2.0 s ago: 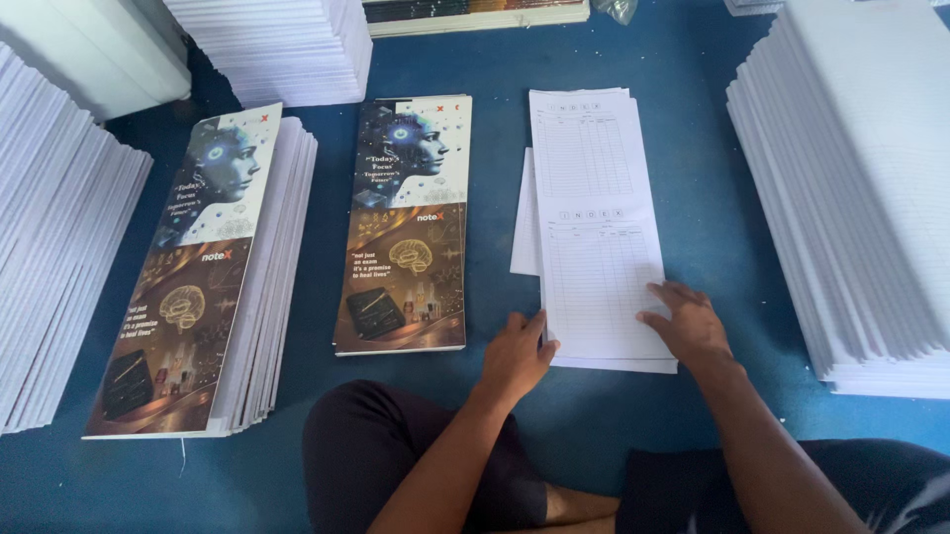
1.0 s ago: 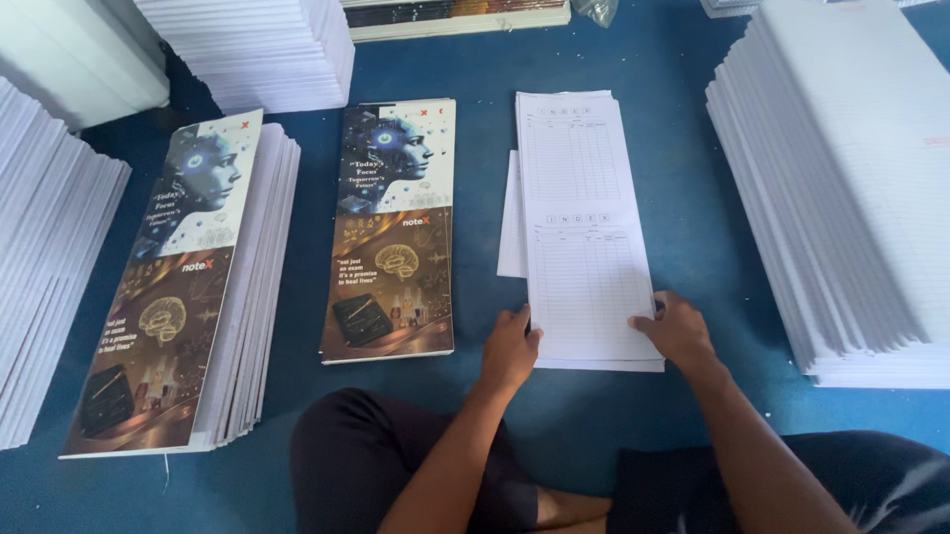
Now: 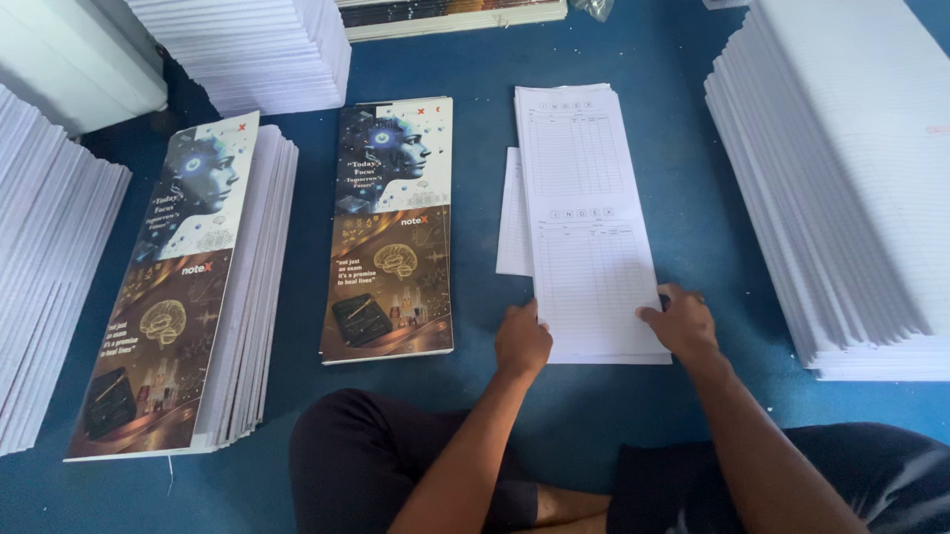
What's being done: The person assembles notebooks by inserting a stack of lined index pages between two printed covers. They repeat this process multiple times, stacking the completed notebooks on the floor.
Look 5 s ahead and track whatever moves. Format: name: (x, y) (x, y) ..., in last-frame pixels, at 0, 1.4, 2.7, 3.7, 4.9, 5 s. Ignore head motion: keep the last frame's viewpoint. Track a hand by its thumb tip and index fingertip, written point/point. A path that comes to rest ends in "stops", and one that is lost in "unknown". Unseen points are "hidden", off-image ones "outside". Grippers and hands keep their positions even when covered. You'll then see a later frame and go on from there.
folded white index sheet: (586, 218) (604, 221) (615, 233) (577, 227) (575, 238) (575, 239)
stack of index sheets: (588, 227) (603, 228) (581, 91) stops
left hand: (543, 325)/(537, 302) (560, 329)/(566, 312) (552, 277)/(541, 245) (486, 324)/(483, 318) (475, 338)/(461, 343) (477, 332)/(444, 316)
right hand: (639, 313)/(662, 294) (667, 300)/(667, 304) (653, 284)/(664, 288) (681, 291)/(693, 289) (679, 312)/(700, 304) (681, 313)/(705, 304)

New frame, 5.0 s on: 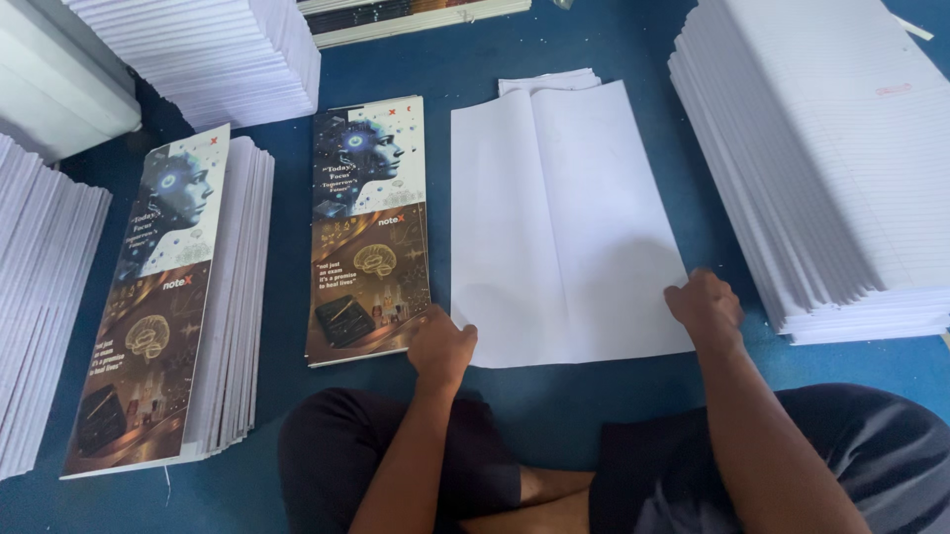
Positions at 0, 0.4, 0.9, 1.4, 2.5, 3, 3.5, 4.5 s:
folded bundle of lined pages: (840, 111) (840, 111) (840, 111) (825, 115) (809, 121) (789, 130) (771, 135) (720, 165)
left hand: (471, 327)/(437, 313) (490, 310)/(490, 297) (608, 281)/(621, 269) (753, 280)/(749, 282) (753, 257)/(751, 272) (718, 241)/(706, 248) (678, 227)/(674, 225) (585, 252)/(586, 260)
right hand: (671, 293)/(694, 282) (681, 231)/(692, 235) (790, 230)/(841, 203) (795, 242)/(840, 201) (796, 212)/(860, 189) (800, 213)/(868, 217) (800, 198)/(850, 210) (764, 162)/(773, 144)

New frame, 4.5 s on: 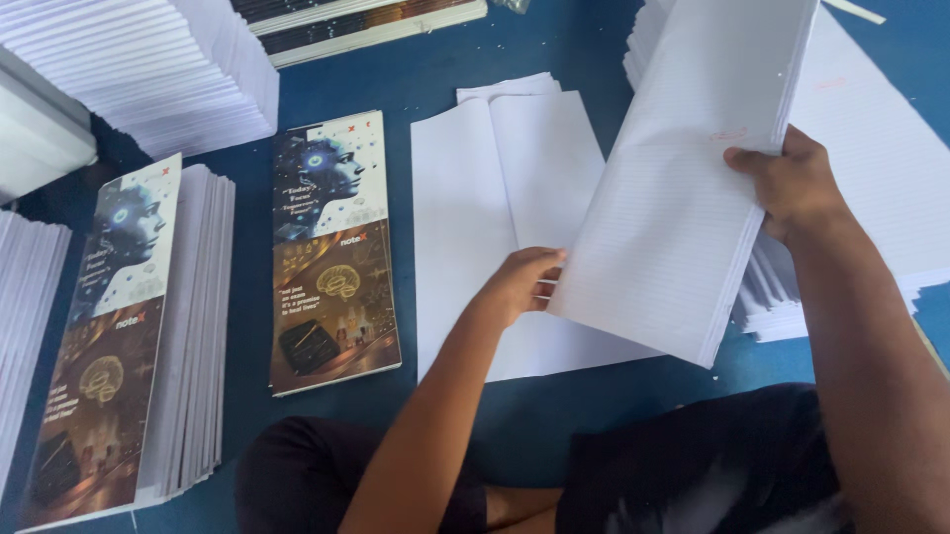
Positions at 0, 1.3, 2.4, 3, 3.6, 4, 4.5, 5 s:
folded white index sheet: (505, 225) (475, 240) (564, 237) (563, 227) (562, 221) stops
folded bundle of lined pages: (686, 160) (599, 219) hidden hidden hidden hidden hidden hidden
left hand: (562, 254)/(566, 261) (431, 266)/(431, 248) (503, 260)/(489, 249) (489, 236)/(504, 238) (491, 228)/(505, 231) (494, 224)/(503, 220) (487, 221)/(498, 220) (486, 218)/(498, 218)
right hand: (730, 155)/(739, 135) (632, 217)/(636, 199) (608, 228)/(609, 219) (602, 216)/(600, 207) (602, 219)/(596, 206) (598, 214)/(597, 203) (598, 224)/(595, 206) (594, 216)/(592, 208)

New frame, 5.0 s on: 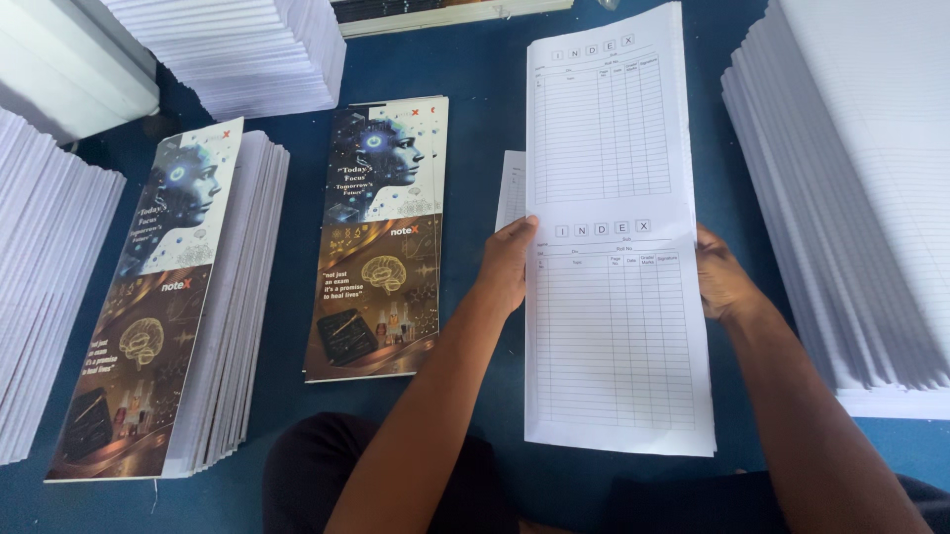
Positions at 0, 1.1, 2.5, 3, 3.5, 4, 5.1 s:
folded white index sheet: (613, 237) (612, 240) (616, 223) (617, 230) (607, 258) (647, 264) (619, 240)
left hand: (533, 220)/(544, 221) (533, 221)/(545, 231) (557, 221)/(566, 210) (565, 227)/(569, 218) (556, 238)/(556, 233) (582, 241)/(590, 230) (567, 234)/(572, 228)
right hand: (651, 235)/(647, 226) (642, 239)/(642, 227) (678, 221)/(650, 226) (702, 203)/(674, 215) (643, 257)/(651, 235) (720, 203)/(688, 197) (656, 198)/(656, 176)

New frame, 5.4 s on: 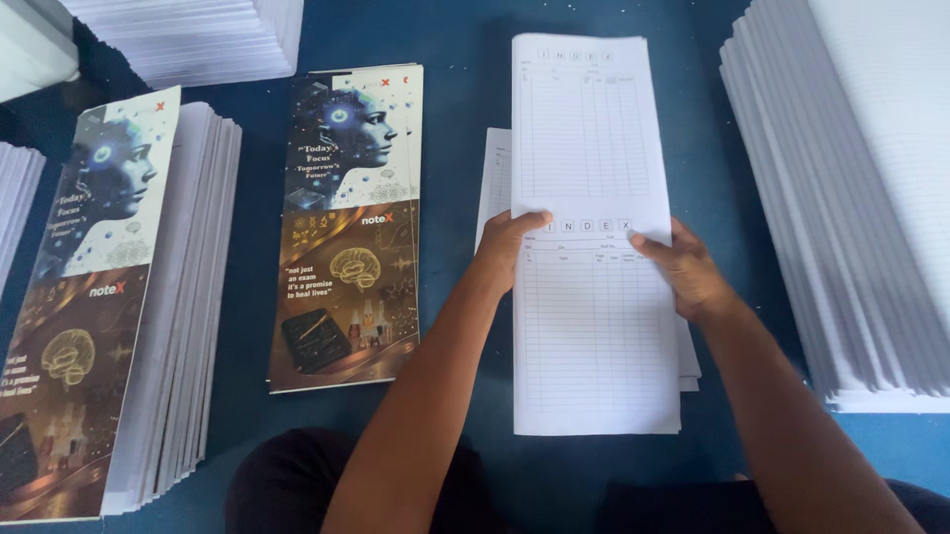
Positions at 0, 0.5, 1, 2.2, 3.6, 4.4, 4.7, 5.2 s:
folded white index sheet: (592, 233) (592, 256) (592, 255) (599, 253) (615, 251) (658, 230) (665, 218) (628, 226)
printed noteX notebook cover: (352, 215) (352, 215) (352, 215) (352, 215) (448, 186) (493, 219) (494, 218) (506, 217)
left hand: (548, 217)/(548, 213) (547, 234)/(541, 242) (530, 237)/(532, 255) (481, 238)/(476, 231) (488, 209)/(479, 192) (541, 251)/(535, 247) (542, 253)/(537, 249) (557, 255)/(550, 254)
right hand: (627, 236)/(635, 219) (622, 260)/(627, 253) (621, 257)/(630, 247) (624, 253)/(634, 236) (645, 251)/(653, 234) (688, 229)/(699, 204) (700, 220)/(715, 197) (654, 230)/(667, 207)

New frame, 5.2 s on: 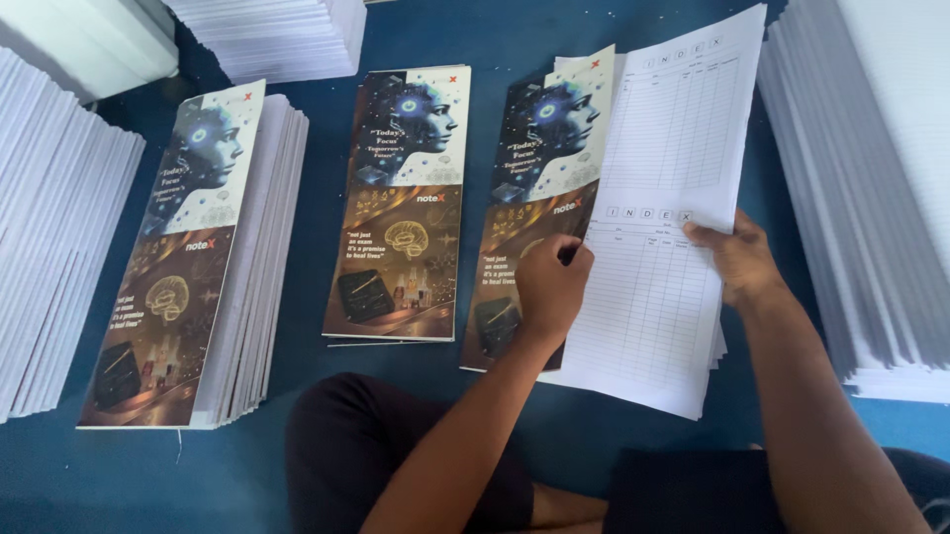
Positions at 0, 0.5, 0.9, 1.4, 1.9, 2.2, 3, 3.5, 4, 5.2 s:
folded white index sheet: (661, 225) (670, 228) (695, 204) (693, 197) hidden hidden hidden hidden hidden hidden
printed noteX notebook cover: (540, 208) (568, 223) (599, 236) (598, 243) (623, 231) (626, 223) (625, 211) (624, 210) (624, 208) (618, 218)
left hand: (588, 248)/(582, 248) (623, 272)/(614, 265) (669, 301)/(656, 293) (525, 237)/(517, 228) (542, 223)/(548, 210) (543, 213)/(549, 201) (540, 205)/(546, 190) (540, 203)/(547, 188) (540, 202)/(548, 187) (564, 225)/(549, 199)
right hand: (686, 229)/(701, 208) (664, 235)/(670, 218) (669, 241)/(667, 222) (665, 239)/(665, 214) (677, 232)/(670, 207) (677, 225)/(671, 213) (674, 227)/(667, 216) (673, 226)/(667, 220) (670, 228)/(665, 214) (663, 236)/(661, 216)

